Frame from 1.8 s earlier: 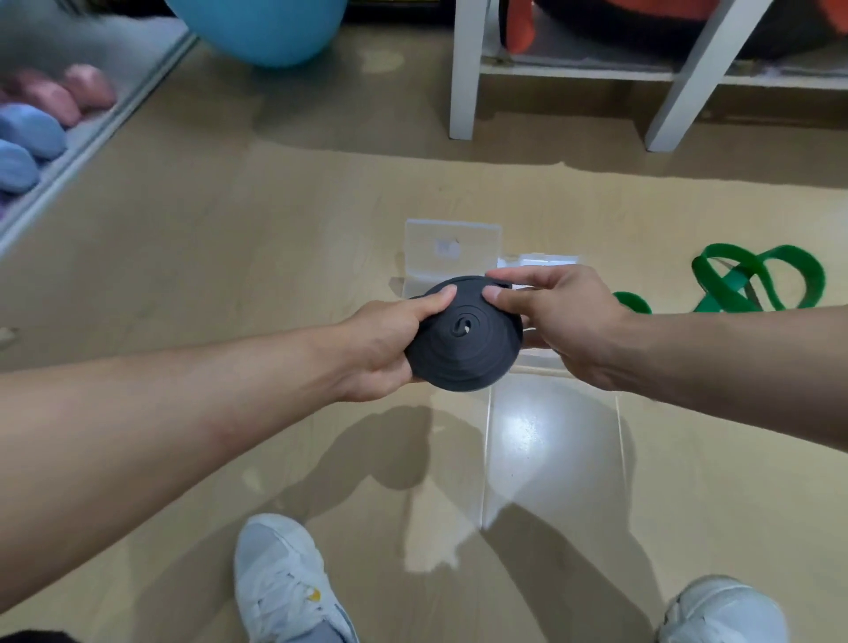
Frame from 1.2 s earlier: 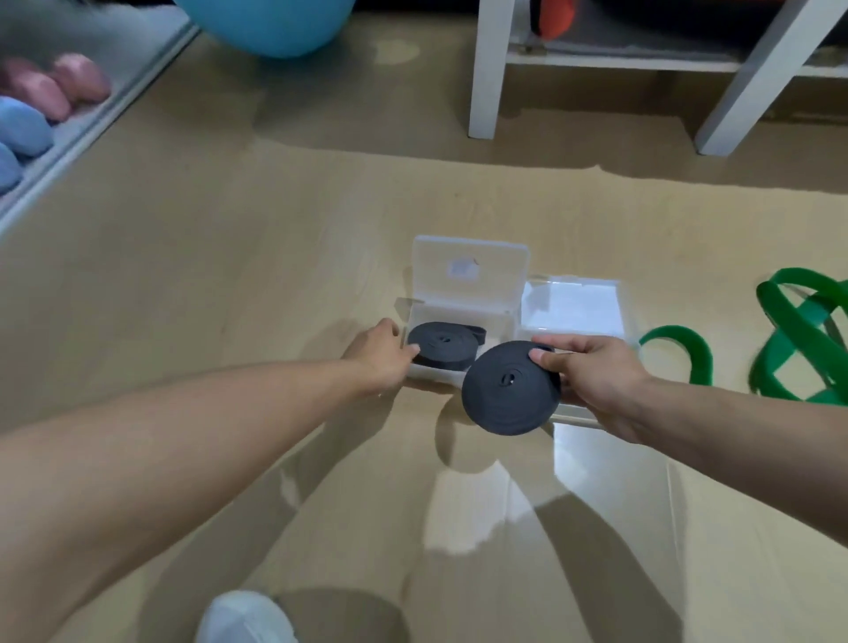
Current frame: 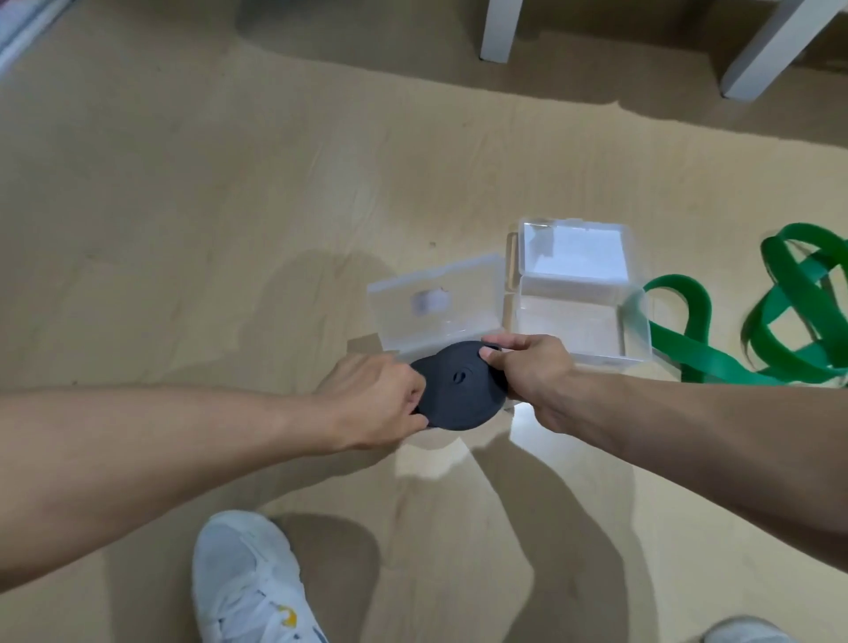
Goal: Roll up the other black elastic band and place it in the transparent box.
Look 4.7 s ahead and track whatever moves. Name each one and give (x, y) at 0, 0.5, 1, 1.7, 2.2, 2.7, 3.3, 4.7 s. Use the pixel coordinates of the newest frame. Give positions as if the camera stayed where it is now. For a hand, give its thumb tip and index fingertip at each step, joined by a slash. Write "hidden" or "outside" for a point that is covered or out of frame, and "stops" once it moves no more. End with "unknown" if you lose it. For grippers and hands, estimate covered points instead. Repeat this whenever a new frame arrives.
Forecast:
rolled black elastic band: (461, 384) (462, 383) (460, 385) (461, 379) (465, 372) stops
left hand: (418, 413)/(391, 408) (447, 418)/(460, 355) (444, 413)/(454, 360) (451, 408)/(456, 354) (454, 398)/(455, 344) (459, 395)/(459, 346) (466, 400)/(463, 346) (468, 396)/(462, 344)
right hand: (482, 349)/(481, 342) (485, 353)/(482, 345) (463, 434)/(470, 380) (484, 404)/(476, 348) (487, 377)/(480, 343) (480, 384)/(476, 356) (476, 391)/(482, 351) (502, 399)/(520, 410)

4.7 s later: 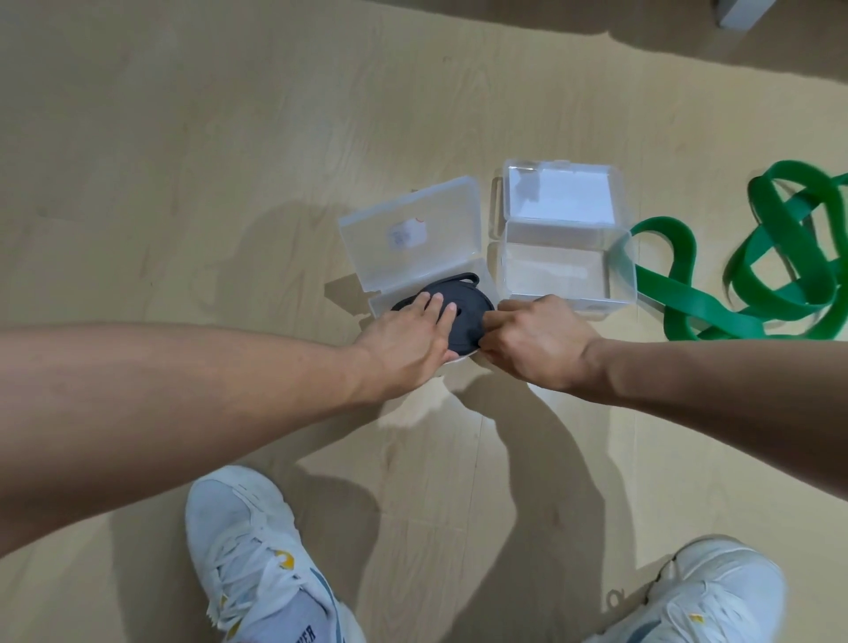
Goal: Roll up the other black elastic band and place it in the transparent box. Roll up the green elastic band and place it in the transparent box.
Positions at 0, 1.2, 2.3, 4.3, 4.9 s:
rolled black elastic band: (454, 316) (458, 320) (439, 259) (483, 304) (483, 304)
transparent box with sticker on lid: (421, 272) (421, 273) (407, 217) hidden hidden
green elastic band: (768, 259) (768, 259) (768, 259) outside outside
left hand: (454, 344)/(447, 293) (459, 345)/(450, 323) (415, 278)/(435, 254) unknown
right hand: (488, 346)/(505, 356) (471, 345)/(460, 317) (486, 313)/(478, 294) (748, 308)/(712, 212) unknown

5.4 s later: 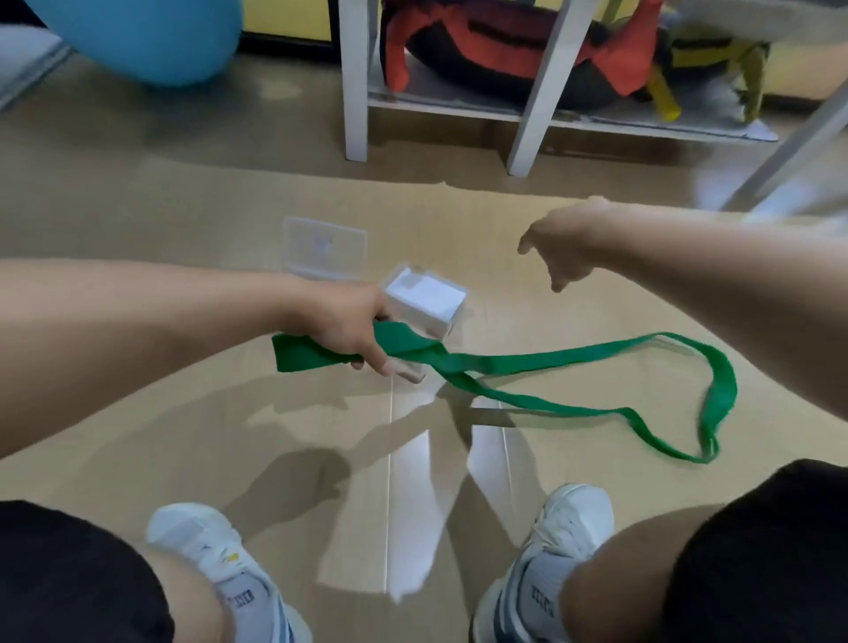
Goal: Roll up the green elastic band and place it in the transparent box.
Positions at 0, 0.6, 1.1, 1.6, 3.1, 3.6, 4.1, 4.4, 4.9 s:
green elastic band: (484, 365) (459, 369) (439, 349) (367, 287) (373, 291) (375, 284) (377, 274) (387, 283) (367, 290)
left hand: (397, 372)/(387, 356) (367, 385)/(382, 358) (336, 314)/(337, 325) (350, 262)/(359, 280) (369, 284)/(378, 291) (371, 278)/(374, 284) (365, 255)/(387, 280) (374, 275)/(378, 288) (375, 283)/(383, 295)
right hand: (552, 290)/(524, 245) (391, 366)/(406, 363) (412, 376)/(410, 343) (361, 299)/(354, 287) (355, 302)/(356, 253) (354, 296)/(347, 252) (357, 284)/(357, 229) (368, 291)/(358, 257) (353, 304)/(354, 246)

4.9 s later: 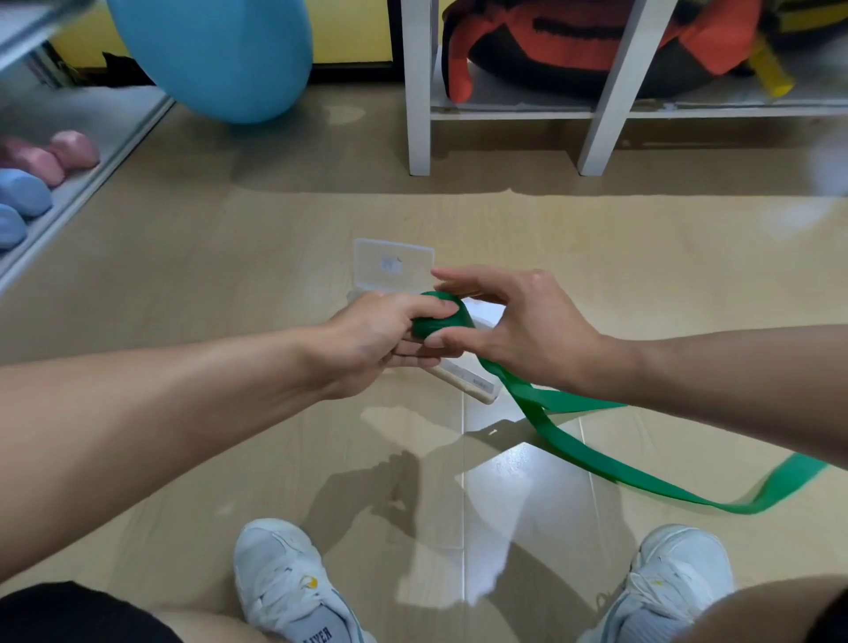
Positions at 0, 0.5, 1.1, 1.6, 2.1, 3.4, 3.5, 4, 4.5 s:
green elastic band: (443, 317) (455, 323) (446, 310) (449, 312) (451, 341) (453, 323) (451, 321) (460, 328) (456, 342)
left hand: (454, 312)/(461, 324) (477, 319)/(479, 341) (469, 309)/(459, 317) (461, 305)/(473, 315) (472, 344)/(464, 343) (470, 320)/(472, 323) (464, 313)/(472, 319) (476, 321)/(484, 326) (470, 334)/(481, 339)
right hand: (433, 337)/(431, 275) (440, 342)/(435, 313) (427, 327)/(435, 294) (433, 335)/(422, 285) (437, 355)/(423, 336) (432, 355)/(434, 305) (435, 353)/(434, 304) (447, 348)/(459, 317) (438, 360)/(443, 340)

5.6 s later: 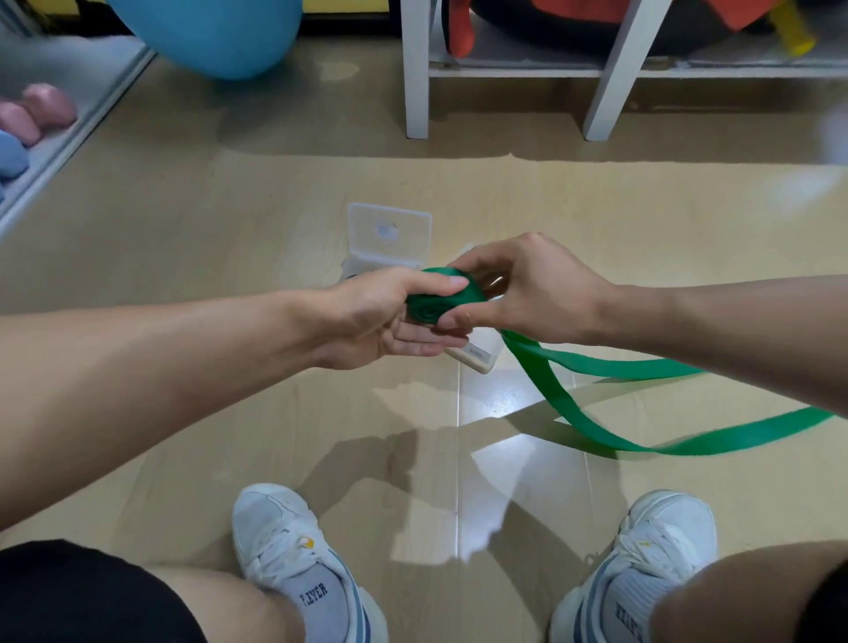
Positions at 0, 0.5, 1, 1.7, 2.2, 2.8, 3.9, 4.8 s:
green elastic band: (444, 297) (455, 293) (478, 296) (510, 308) (558, 327) (532, 348) (470, 295) (460, 276)
left hand: (464, 287)/(471, 300) (479, 289)/(458, 302) (433, 264)/(421, 273) (427, 274)/(414, 287) (482, 309)/(462, 326) (473, 290)/(460, 306) (475, 294)/(456, 283) (455, 296)/(446, 270)
right hand: (444, 323)/(438, 289) (437, 321)/(436, 282) (517, 378)/(532, 348) (576, 345)/(587, 331) (627, 328)/(617, 319) (584, 405)/(543, 342) (459, 292)/(481, 276) (476, 291)/(485, 262)

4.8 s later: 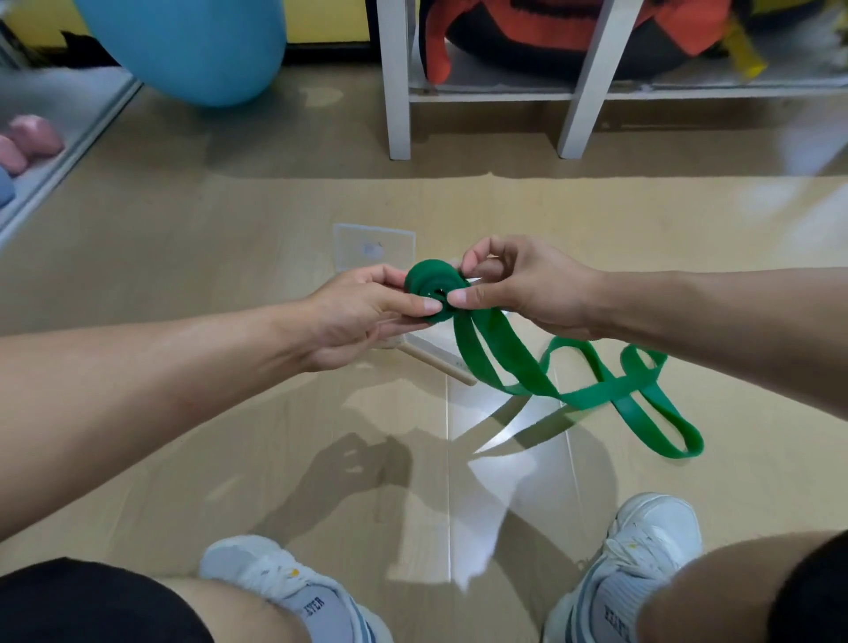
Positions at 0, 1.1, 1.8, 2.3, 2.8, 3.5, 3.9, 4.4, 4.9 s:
green elastic band: (439, 292) (417, 362) (463, 298) (439, 251) (448, 310) (473, 291) (446, 309) (446, 314) (454, 319)
left hand: (434, 311)/(425, 287) (416, 384)/(420, 354) (446, 320)/(449, 275) (441, 272)/(431, 241) (458, 333)/(449, 291) (473, 322)/(469, 267) (441, 322)/(431, 295) (439, 314)/(440, 288) (440, 336)/(425, 295)
right hand: (453, 305)/(462, 277) (452, 349)/(461, 330) (472, 321)/(486, 281) (452, 269)/(475, 232) (447, 340)/(455, 272) (470, 315)/(489, 273) (477, 332)/(492, 276) (479, 309)/(467, 301) (460, 341)/(460, 300)

